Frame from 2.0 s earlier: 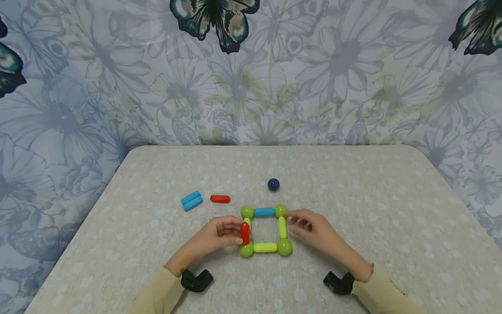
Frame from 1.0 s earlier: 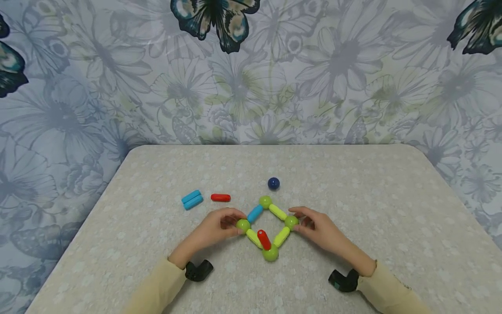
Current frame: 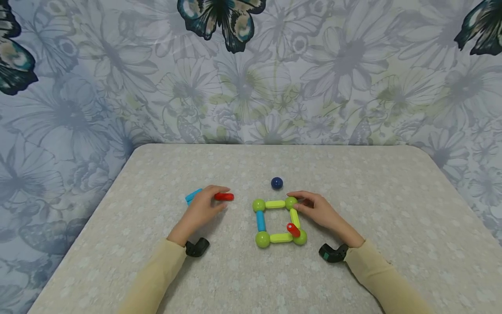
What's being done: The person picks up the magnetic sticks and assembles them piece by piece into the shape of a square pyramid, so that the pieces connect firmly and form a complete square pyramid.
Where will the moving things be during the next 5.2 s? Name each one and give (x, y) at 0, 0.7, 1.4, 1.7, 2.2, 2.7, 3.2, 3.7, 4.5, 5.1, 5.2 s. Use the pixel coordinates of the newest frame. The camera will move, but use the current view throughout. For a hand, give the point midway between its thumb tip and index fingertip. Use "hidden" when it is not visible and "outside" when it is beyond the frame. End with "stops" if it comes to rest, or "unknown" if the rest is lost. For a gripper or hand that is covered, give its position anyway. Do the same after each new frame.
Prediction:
red magnetic stick: (293, 230) (293, 230) (293, 230) (293, 230) (293, 230) (295, 228) (296, 206) stops
red magnetic stick: (224, 197) (245, 206) (267, 225) (267, 226) (266, 227) (269, 233) (286, 228) (290, 225) stops
light blue magnetic stick: (191, 203) (191, 203) (191, 203) (191, 203) (191, 203) (191, 203) (191, 203) (191, 203) (204, 202) (223, 211) (228, 213)
left hand: (222, 198) (241, 207) (262, 225) (256, 212) (255, 203) (248, 212) (248, 229) (244, 225) (198, 201) (221, 210) (226, 211)
right hand: (284, 200) (285, 200) (285, 199) (287, 196) (293, 231) (290, 231) (287, 205) (284, 201) stops

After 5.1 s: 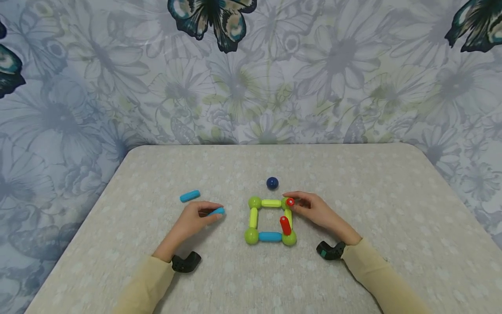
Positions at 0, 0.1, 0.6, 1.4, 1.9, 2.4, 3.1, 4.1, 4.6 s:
red magnetic stick: (290, 202) (290, 202) (290, 202) (290, 202) (290, 202) (285, 204) (259, 192) stops
red magnetic stick: (285, 226) (285, 226) (285, 226) (285, 226) (285, 226) (287, 227) (282, 200) stops
light blue magnetic stick: (217, 212) (222, 214) (246, 217) (254, 224) (254, 224) (256, 232) (278, 228) (281, 224) (281, 224)
left hand: (215, 211) (220, 212) (243, 212) (251, 219) (245, 196) (248, 208) (239, 229) (188, 189) (196, 197)
right hand: (281, 201) (281, 201) (281, 201) (283, 199) (291, 228) (280, 238) (278, 202) (276, 198) (276, 198)

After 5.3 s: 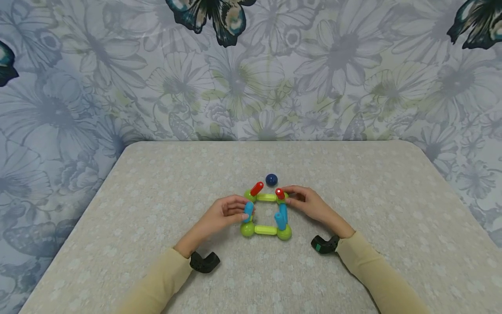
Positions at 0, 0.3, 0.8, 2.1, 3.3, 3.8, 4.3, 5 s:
red magnetic stick: (256, 188) (256, 188) (256, 188) (256, 188) (256, 206) stops
red magnetic stick: (280, 194) (280, 194) (280, 194) (280, 194) (275, 204) stops
light blue magnetic stick: (249, 212) (251, 214) (254, 219) (257, 223) stops
dark blue magnetic ball: (271, 180) (271, 180) (271, 180) (271, 180) (271, 180) (271, 181) (273, 182) (268, 207)
left hand: (243, 209) (246, 211) (249, 216) (246, 191) (249, 207) (248, 216) (252, 221) (252, 221)
right hand: (276, 195) (277, 195) (280, 221) (275, 195) (267, 205) (266, 176) (265, 180) (260, 206)

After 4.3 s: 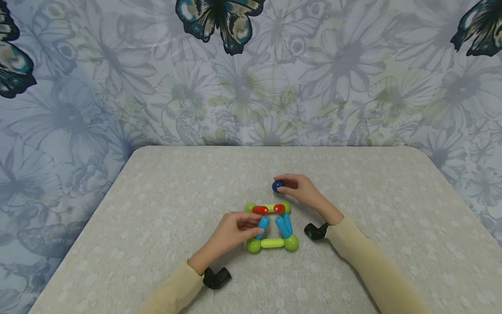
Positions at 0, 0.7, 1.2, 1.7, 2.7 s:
dark blue magnetic ball: (278, 186) (273, 211) stops
left hand: (257, 225) (256, 225) (257, 225) (258, 214) (259, 214)
right hand: (270, 184) (265, 209) (264, 213) (270, 217) (269, 219)

